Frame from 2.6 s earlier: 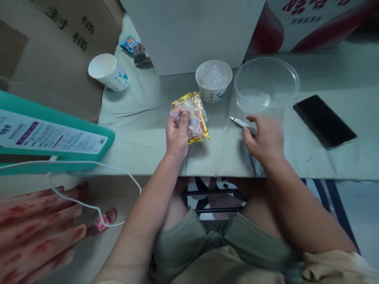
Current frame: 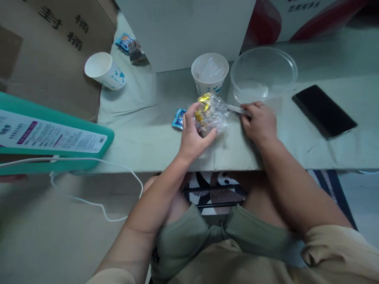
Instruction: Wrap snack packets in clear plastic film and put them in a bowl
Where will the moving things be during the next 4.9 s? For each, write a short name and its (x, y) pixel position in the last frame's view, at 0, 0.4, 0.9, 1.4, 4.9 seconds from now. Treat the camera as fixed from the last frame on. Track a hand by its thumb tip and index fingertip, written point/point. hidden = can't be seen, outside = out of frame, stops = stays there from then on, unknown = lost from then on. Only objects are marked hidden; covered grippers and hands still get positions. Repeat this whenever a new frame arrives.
yellow snack packets: (208, 114) (198, 126) (209, 129) (259, 84) (259, 84)
clear plastic film: (213, 115) (200, 120) (218, 127) (214, 131) (201, 152)
left hand: (219, 130)/(203, 105) (194, 119)/(184, 107) (176, 126)/(181, 133) (183, 124)/(182, 125) (195, 142)/(195, 134)
right hand: (241, 116)/(238, 110) (214, 135)/(212, 110) (271, 118)/(265, 118) (228, 151)/(222, 154) (239, 169)/(231, 167)

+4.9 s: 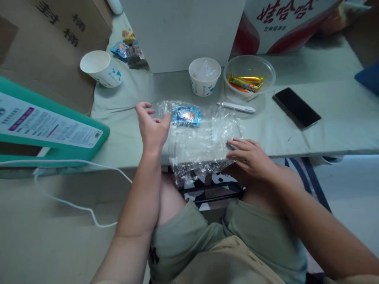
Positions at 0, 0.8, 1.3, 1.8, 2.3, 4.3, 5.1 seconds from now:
clear plastic film: (200, 142) (213, 134) (216, 135) (217, 139) (218, 136) (240, 201) (250, 178)
left hand: (196, 129)/(194, 125) (186, 149)/(182, 157) (191, 145)/(183, 146) (182, 138)/(178, 140) (187, 138)/(171, 141) (227, 175)/(227, 187) (231, 178)/(225, 174)
right hand: (234, 158)/(227, 157) (240, 149)/(239, 136) (248, 127)/(248, 127) (248, 124)/(252, 119) (243, 134)/(247, 110) (263, 180)/(249, 195) (249, 171)/(257, 170)

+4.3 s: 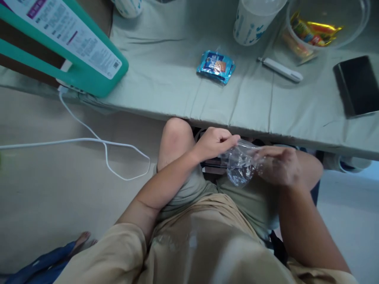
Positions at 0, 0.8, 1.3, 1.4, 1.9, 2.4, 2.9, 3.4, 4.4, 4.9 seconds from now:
clear plastic film: (244, 163) (263, 145) (268, 84) (277, 59) (257, 66) (250, 89) (249, 81) (233, 58) (257, 8) outside
left hand: (240, 137)/(234, 149) (243, 139)/(238, 135) (250, 96)/(252, 95) (254, 81)/(259, 81) (252, 70)/(244, 71) (234, 62)/(231, 79) (235, 85)/(231, 74) (236, 59)/(231, 52) (253, 21)/(248, 22) (219, 57)/(212, 44)
right hand: (279, 146)/(253, 161) (264, 139)/(272, 140) (268, 90)/(283, 79) (283, 74)/(296, 61) (266, 74)/(271, 68) (277, 79)/(268, 82) (258, 88)/(260, 90) (283, 62)/(280, 65) (262, 63)/(256, 64) (267, 68)/(260, 64)

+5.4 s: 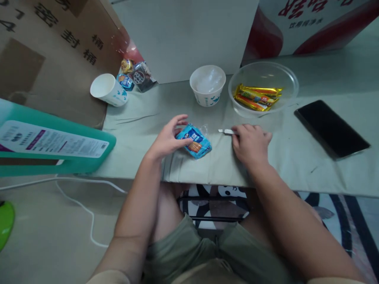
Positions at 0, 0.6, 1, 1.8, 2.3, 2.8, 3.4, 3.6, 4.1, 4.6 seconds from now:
white utility knife: (232, 133) (233, 140) (239, 130) (232, 137) (245, 131) (259, 138) stops
blue snack packets: (194, 141) (208, 144) (218, 127) (207, 123) (210, 145) (208, 144) (201, 144) (201, 144) (202, 143) (208, 140)
clear plastic film: (195, 140) (208, 145) (219, 128) (207, 123) (211, 146) (208, 144) (209, 147) (211, 147) (213, 147) (205, 141)
left hand: (193, 142)/(190, 120) (209, 140)/(200, 139) (217, 134)/(209, 118) (202, 124)/(196, 116) (198, 131)/(192, 142) (197, 144)/(199, 141) (197, 141)/(196, 139) (193, 135)/(192, 137) (194, 143)/(194, 145) (166, 132)/(167, 124)
right hand: (235, 134)/(231, 131) (213, 148)/(218, 139) (228, 134)/(232, 127) (230, 138)/(226, 135) (244, 138)/(236, 127) (219, 149)/(217, 151) (218, 151)/(216, 140) (226, 146)/(221, 142) (231, 142)/(226, 139) (251, 137)/(243, 129)

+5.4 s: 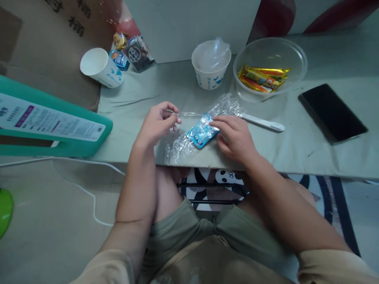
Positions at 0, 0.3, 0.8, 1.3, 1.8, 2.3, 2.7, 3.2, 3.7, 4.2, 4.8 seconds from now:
blue snack packets: (203, 132) (199, 131) (200, 130) (206, 128) (218, 122) (275, 103) (327, 17) (257, 80) stops
clear plastic film: (203, 129) (196, 125) (195, 133) (198, 134) (200, 132) (204, 124) (205, 122) (194, 124) (194, 124) (192, 130) (204, 119)
left hand: (177, 119)/(178, 115) (162, 119)/(167, 117) (170, 108)/(167, 113) (193, 121)/(188, 125) (193, 124)/(177, 130) (179, 116)/(178, 117) (179, 118)/(177, 121) (174, 115)/(168, 111) (187, 139)/(191, 137) (170, 118)/(171, 120) (140, 126)/(130, 117)
right hand: (218, 136)/(205, 126) (212, 140)/(199, 125) (208, 149)/(211, 151) (208, 144)/(204, 125) (218, 128)/(214, 121) (270, 104)/(270, 106) (313, 21)/outside (215, 149)/(213, 130) (211, 139)/(207, 127) (204, 151)/(199, 141) (243, 117)/(244, 123)

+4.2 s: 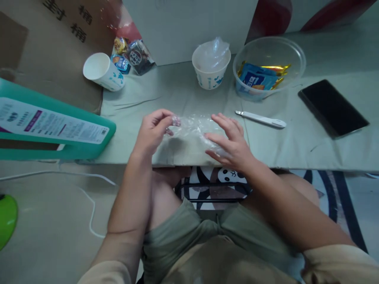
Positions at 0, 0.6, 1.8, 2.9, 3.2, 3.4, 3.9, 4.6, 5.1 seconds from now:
clear plastic film: (195, 129) (208, 117) (206, 136) (210, 135) (207, 134) (208, 137) (206, 135) (204, 152) (211, 155)
left hand: (173, 117)/(175, 119) (146, 125)/(136, 117) (175, 125)/(172, 118) (188, 122)/(183, 96) (178, 118)/(169, 96) (184, 120)/(181, 95) (177, 110)/(175, 102) (160, 145)/(164, 138) (169, 148)/(174, 126)
right hand: (207, 149)/(203, 139) (246, 113)/(247, 120) (241, 114)/(242, 116) (242, 107)/(245, 114) (242, 108)/(243, 114) (240, 110)/(241, 115) (240, 109)/(243, 115) (238, 132)/(238, 133) (250, 135)/(252, 134)

